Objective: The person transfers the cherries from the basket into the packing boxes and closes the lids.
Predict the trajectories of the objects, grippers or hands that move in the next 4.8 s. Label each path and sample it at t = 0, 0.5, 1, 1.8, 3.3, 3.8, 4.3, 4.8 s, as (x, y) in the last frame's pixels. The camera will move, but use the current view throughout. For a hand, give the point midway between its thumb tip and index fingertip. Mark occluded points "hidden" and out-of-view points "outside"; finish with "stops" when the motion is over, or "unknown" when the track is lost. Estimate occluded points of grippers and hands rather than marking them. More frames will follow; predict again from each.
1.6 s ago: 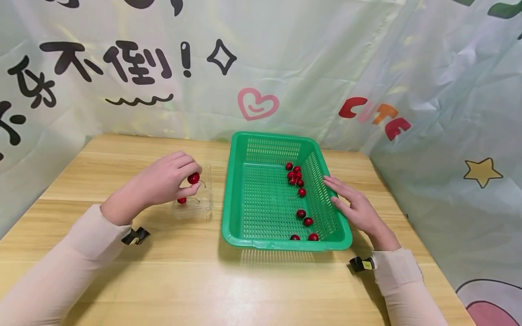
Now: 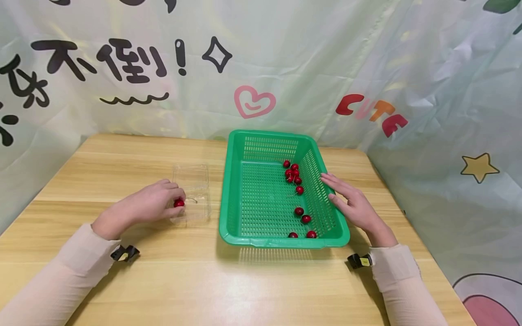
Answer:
left hand: (186, 208) (185, 209) (183, 205) (216, 172) (293, 143) (301, 145) (303, 148) (297, 159)

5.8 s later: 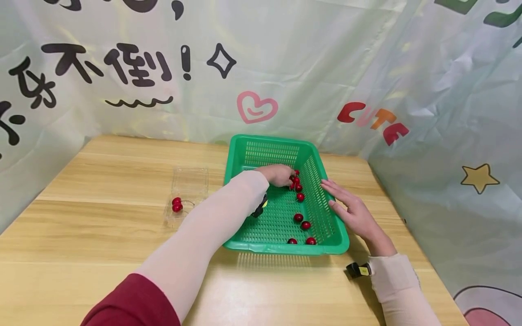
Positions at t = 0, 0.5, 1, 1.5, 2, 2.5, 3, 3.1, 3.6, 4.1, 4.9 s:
red cherry: (292, 178) (291, 181) (290, 181) (290, 176) (291, 171) (287, 166) (289, 161) (289, 158) (278, 156) (259, 156) (214, 162)
left hand: (299, 180) (295, 184) (290, 187) (293, 179) (294, 178) (293, 171) (295, 166) (295, 163) (285, 160) (269, 159) (221, 163)

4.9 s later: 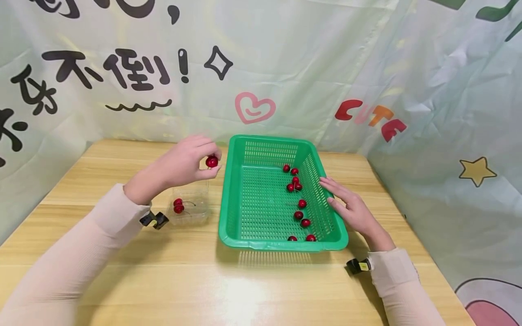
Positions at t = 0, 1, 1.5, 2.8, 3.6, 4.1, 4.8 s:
red cherry: (212, 162) (186, 185) (184, 195) (186, 208) (185, 212) (187, 210) (192, 201)
left hand: (220, 163) (194, 189) (191, 199) (194, 212) (192, 217) (194, 206) (220, 181)

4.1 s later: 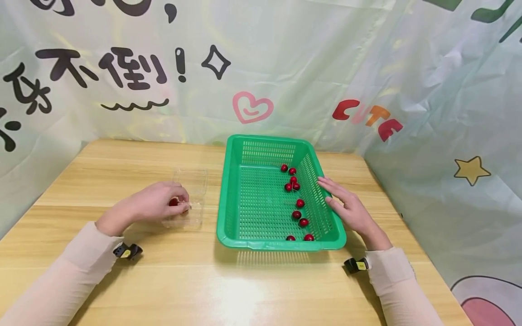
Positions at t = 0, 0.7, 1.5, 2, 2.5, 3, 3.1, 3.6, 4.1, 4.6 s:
left hand: (192, 207) (218, 181) (262, 156) (283, 152) (295, 155) (303, 156) (303, 159) (299, 172) (296, 187) (295, 194)

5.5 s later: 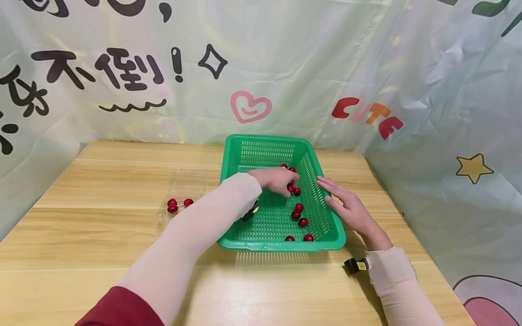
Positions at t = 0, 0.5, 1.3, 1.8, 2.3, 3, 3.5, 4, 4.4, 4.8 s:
red cherry: (290, 187) (294, 177) (287, 164) (287, 161) (271, 156) (233, 160) (210, 169) (190, 181) (180, 193) (176, 203)
left hand: (296, 193) (302, 185) (295, 173) (296, 169) (281, 162) (242, 165) (219, 173) (199, 185) (188, 200) (185, 210)

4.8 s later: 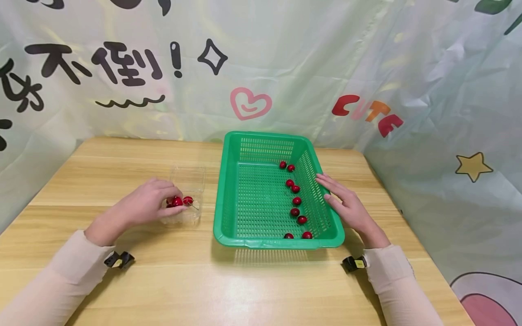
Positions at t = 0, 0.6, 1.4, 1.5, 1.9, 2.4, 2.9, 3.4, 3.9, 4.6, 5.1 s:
red cherry: (176, 201) (170, 205) (168, 211) (168, 212) (169, 215) (171, 217) (171, 217) (171, 217) (171, 217) (171, 217) hidden
left hand: (185, 208) (180, 213) (177, 219) (177, 220) (177, 222) (179, 212) (186, 198) (209, 180) (235, 166) (272, 148) (288, 144)

